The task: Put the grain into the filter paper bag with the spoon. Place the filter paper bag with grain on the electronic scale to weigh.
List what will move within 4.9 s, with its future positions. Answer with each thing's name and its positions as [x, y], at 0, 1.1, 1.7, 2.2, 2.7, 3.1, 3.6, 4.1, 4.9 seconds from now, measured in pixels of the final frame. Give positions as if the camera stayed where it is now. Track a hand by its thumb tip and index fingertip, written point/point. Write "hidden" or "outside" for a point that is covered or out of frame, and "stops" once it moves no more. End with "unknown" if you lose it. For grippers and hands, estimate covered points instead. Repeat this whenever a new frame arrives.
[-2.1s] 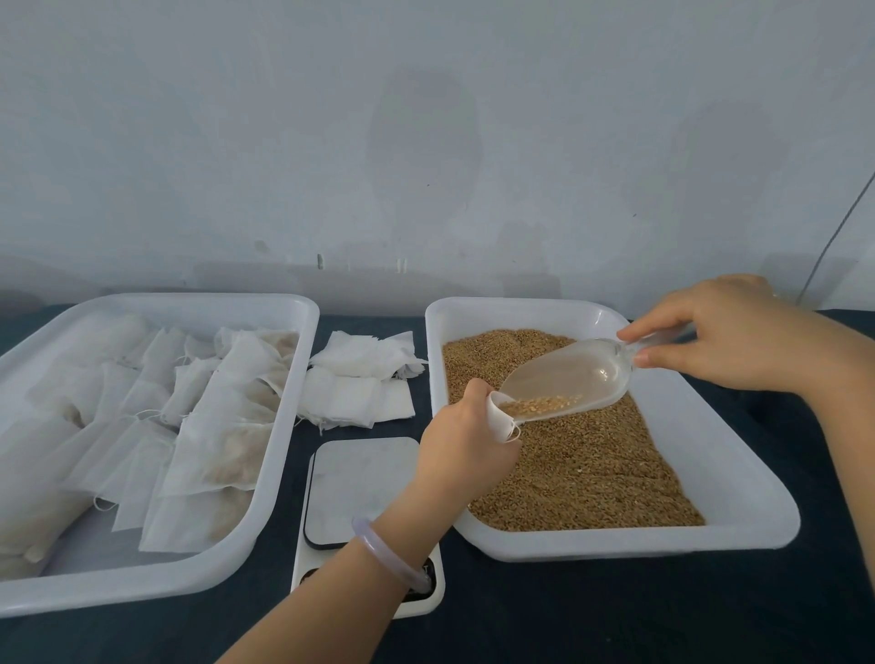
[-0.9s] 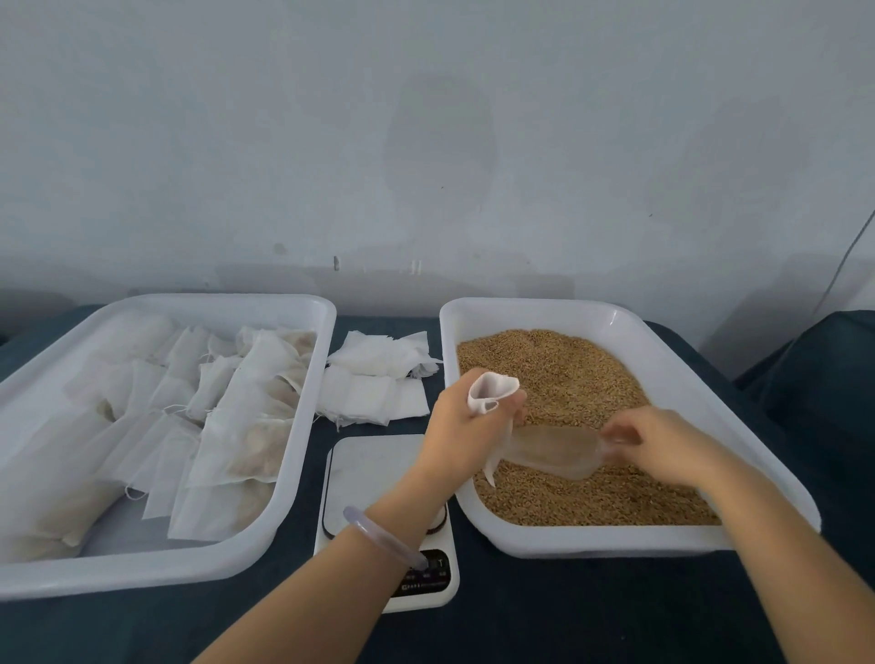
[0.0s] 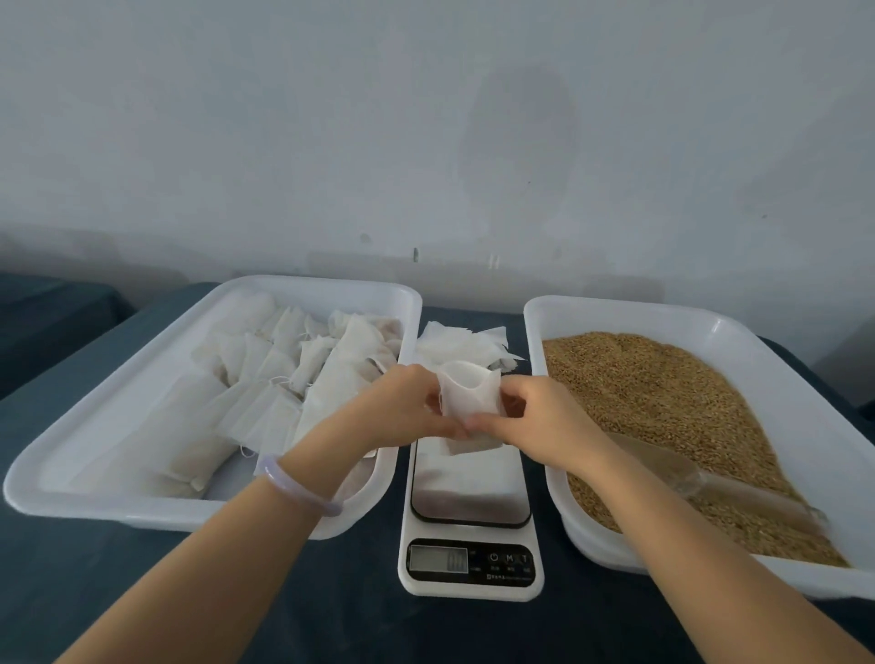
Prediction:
white filter paper bag: [470, 405] [466, 459] [466, 449] [469, 445] [470, 446] [469, 445] [467, 448] [454, 418] [332, 466]
left hand: [467, 434]/[454, 426] [459, 440]/[460, 438] [455, 445]/[448, 432] [458, 440]/[452, 424] [457, 440]/[453, 426] [456, 439]/[451, 426] [458, 422]/[449, 431] [453, 417]/[432, 425] [343, 466]/[339, 450]
right hand: [462, 426]/[484, 418] [479, 441]/[471, 448] [480, 453]/[466, 418] [463, 451]/[467, 390] [462, 452]/[465, 397] [460, 452]/[464, 400] [467, 444]/[467, 391] [454, 402]/[453, 384] [342, 441]/[344, 448]

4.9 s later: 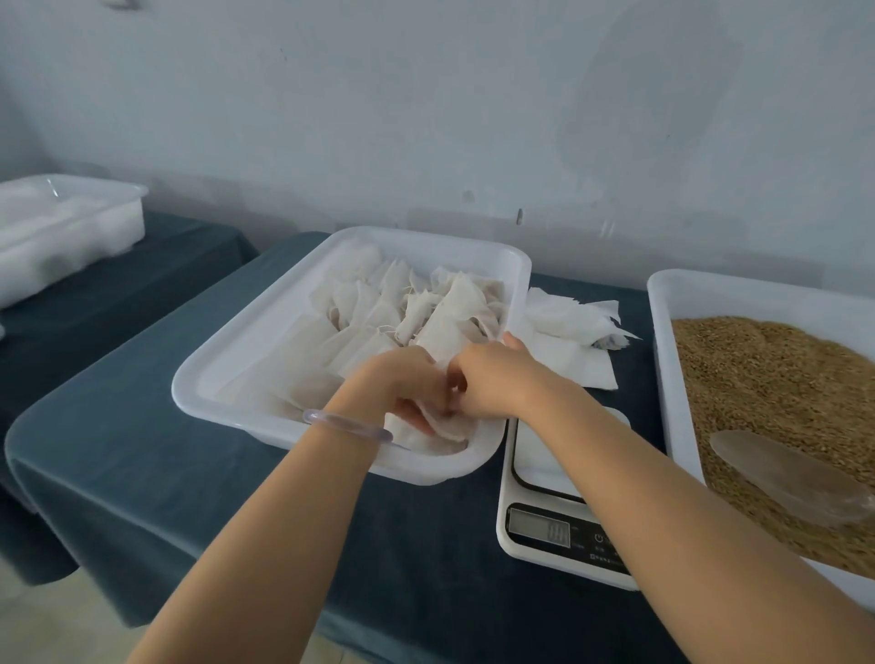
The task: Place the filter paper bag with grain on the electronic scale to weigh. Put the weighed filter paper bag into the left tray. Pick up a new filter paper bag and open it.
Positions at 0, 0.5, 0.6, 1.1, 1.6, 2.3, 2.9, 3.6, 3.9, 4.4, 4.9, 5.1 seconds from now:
white filter paper bag: [440, 418] [414, 433] [414, 435] [394, 423] [334, 410] [315, 394] stops
white filter paper bag: hidden hidden hidden hidden hidden hidden [547, 355] [638, 365] [632, 356] [606, 371] [597, 385] [603, 375]
left hand: [446, 419]/[440, 404] [435, 434]/[419, 444] [438, 437]/[427, 442] [394, 430]/[381, 421] [325, 398]/[318, 394] [439, 323]/[440, 323] [513, 339]/[501, 338] [632, 337]/[586, 310] [611, 335]/[617, 346] [594, 369]/[607, 328] [616, 378]/[596, 384] [624, 372]/[601, 375]
right hand: [450, 395]/[449, 403] [436, 408]/[439, 413] [438, 399]/[434, 403] [420, 407]/[433, 410] [355, 413]/[354, 426] [479, 307]/[461, 311] [558, 371]/[560, 372] [662, 342]/[654, 337] [663, 349]/[648, 337] [621, 360]/[625, 326] [622, 364]/[631, 358] [637, 357]/[651, 359]

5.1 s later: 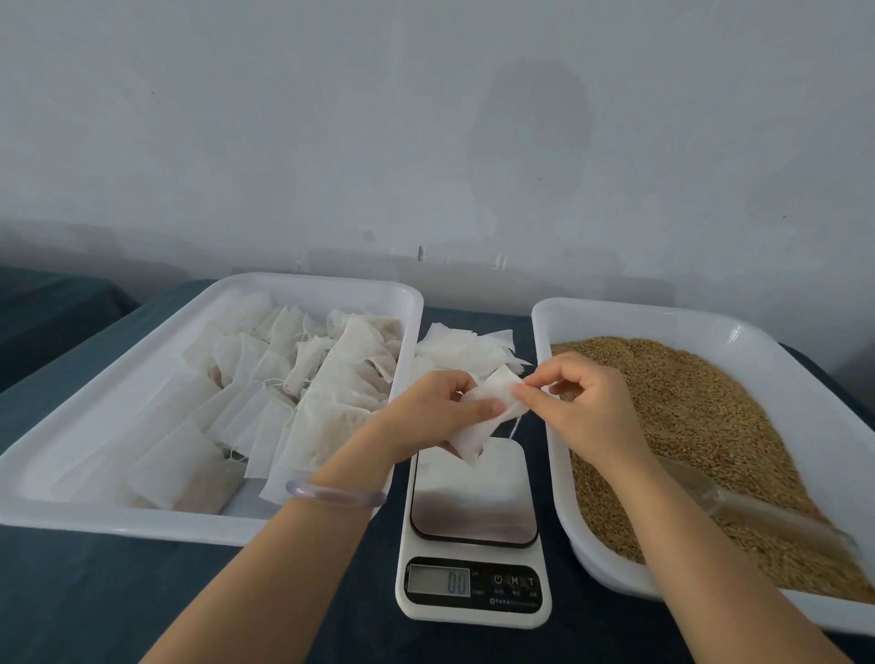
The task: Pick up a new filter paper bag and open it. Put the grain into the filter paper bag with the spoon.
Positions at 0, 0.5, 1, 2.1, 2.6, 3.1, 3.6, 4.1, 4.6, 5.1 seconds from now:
clear plastic scoop: [708, 496] [708, 496] [708, 496] [708, 496] [692, 493] [699, 446] [677, 453] [714, 450] [772, 453] [767, 435]
white filter paper bag: [485, 411] [502, 395] [495, 394] [491, 432] [490, 421] [485, 415] [487, 416] [536, 406] [644, 431] [611, 422]
left hand: [504, 405]/[485, 410] [500, 387]/[486, 396] [489, 425]/[490, 399] [508, 454]/[514, 441] [510, 431]/[513, 421] [507, 423]/[509, 415] [507, 425]/[509, 418] [557, 416]/[559, 393] [684, 450]/[665, 389] [648, 422]/[628, 389]
right hand: [512, 390]/[522, 392] [533, 360]/[519, 384] [511, 404]/[488, 402] [530, 410]/[516, 394] [689, 514]/[678, 461] [716, 459]/[689, 412] [682, 459]/[656, 423] [718, 463]/[702, 435] [775, 466]/[755, 435] [774, 453]/[753, 415]

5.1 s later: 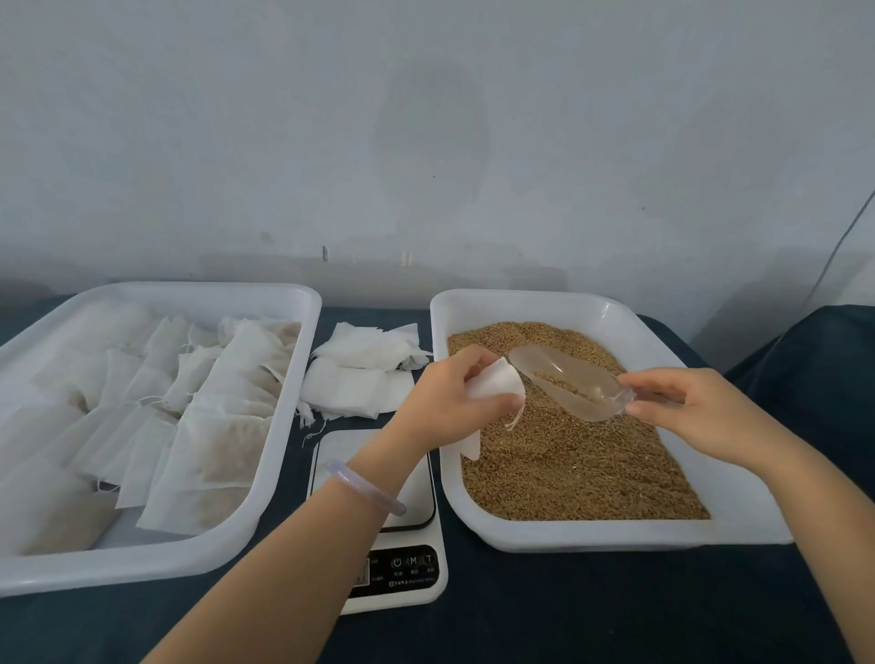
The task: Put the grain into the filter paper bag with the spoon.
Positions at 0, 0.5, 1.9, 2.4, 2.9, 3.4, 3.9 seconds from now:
clear plastic scoop: [608, 394] [605, 398] [605, 387] [585, 382] [596, 368] [585, 424] [570, 411]
white filter paper bag: [491, 400] [485, 409] [511, 444] [499, 440] [496, 435] [491, 445] [484, 440]
left hand: [520, 396]/[504, 368] [514, 424]/[505, 373] [555, 437]/[523, 406] [539, 428]/[503, 393] [516, 410]/[489, 393] [527, 422]/[500, 390] [477, 392]/[476, 389]
right hand: [622, 409]/[605, 379] [621, 412]/[600, 381] [613, 374]/[577, 359] [592, 374]/[555, 353] [620, 361]/[593, 334] [602, 415]/[575, 407] [573, 421]/[561, 396]

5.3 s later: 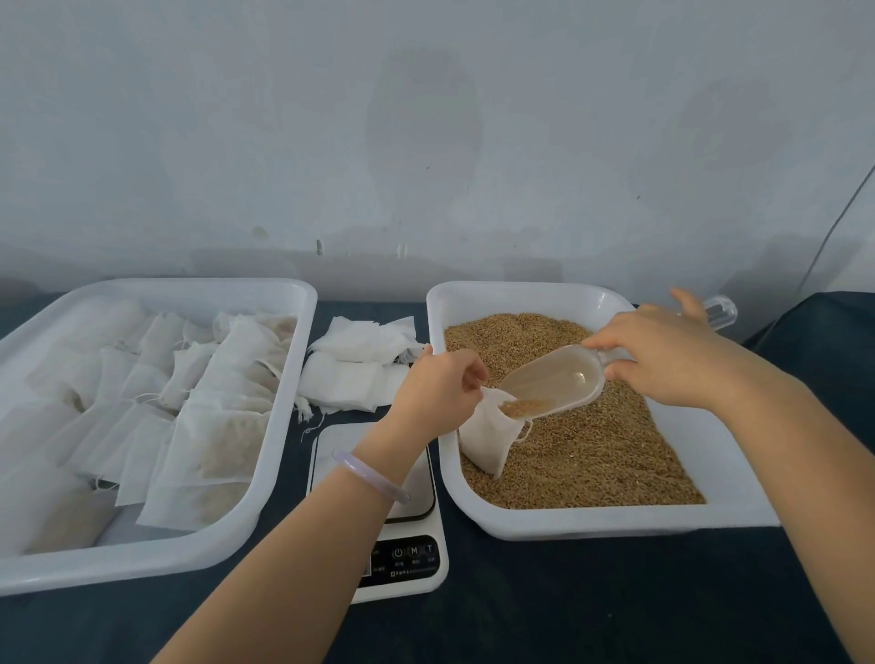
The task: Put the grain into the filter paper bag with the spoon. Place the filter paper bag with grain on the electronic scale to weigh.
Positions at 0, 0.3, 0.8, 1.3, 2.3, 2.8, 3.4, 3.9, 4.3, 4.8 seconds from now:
clear plastic scoop: [588, 370] [598, 368] [569, 432] [562, 437] stops
white filter paper bag: [489, 430] [492, 430] [505, 397] [460, 371] [371, 439] [369, 441] [368, 431] stops
left hand: [475, 383]/[483, 377] [472, 382]/[490, 381] [488, 361]/[493, 366] [442, 334]/[440, 334] [368, 429]/[342, 438] [369, 432]/[347, 435] [356, 420]/[368, 397] [356, 420]/[365, 399] [360, 423]/[365, 406] [369, 438]/[351, 430]
right hand: [600, 354]/[568, 345] [612, 358]/[585, 339] [575, 441]/[572, 431] [465, 361]/[457, 366] [381, 424]/[406, 437] [370, 431]/[403, 441] [366, 444]/[368, 371] [361, 448]/[366, 380] [359, 448]/[360, 394] [359, 447]/[363, 405]

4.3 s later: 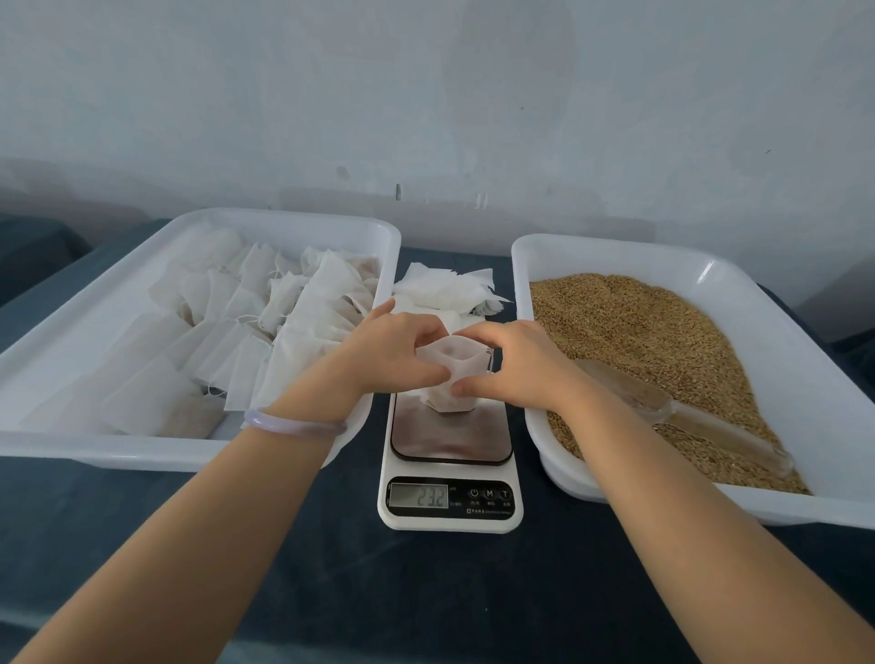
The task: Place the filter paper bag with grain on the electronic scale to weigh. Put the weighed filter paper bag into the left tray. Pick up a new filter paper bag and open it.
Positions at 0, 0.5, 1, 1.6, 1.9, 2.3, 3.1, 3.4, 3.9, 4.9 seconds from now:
clear plastic scoop: [659, 405] [659, 405] [659, 405] [654, 403] [660, 398] [631, 362] [727, 340] [761, 319] [768, 305] [768, 322]
white filter paper bag: [451, 372] [452, 373] [474, 344] [526, 328] [526, 329] [519, 331] [562, 310] [576, 314] [607, 342] [602, 346]
left hand: [450, 362]/[451, 348] [451, 380]/[434, 370] [472, 394]/[483, 319] [544, 377]/[543, 350] [554, 378]/[544, 345] [535, 377]/[531, 346] [559, 349]/[559, 309] [566, 348]/[571, 313] [600, 359]/[599, 327] [613, 365]/[603, 331]
right hand: [444, 387]/[444, 336] [447, 386]/[454, 345] [479, 304]/[475, 335] [647, 411]/[642, 394] [663, 416]/[667, 400] [633, 373]/[626, 361] [728, 359]/[721, 323] [765, 335]/[757, 296] [775, 308]/[759, 270] [784, 344]/[777, 304]

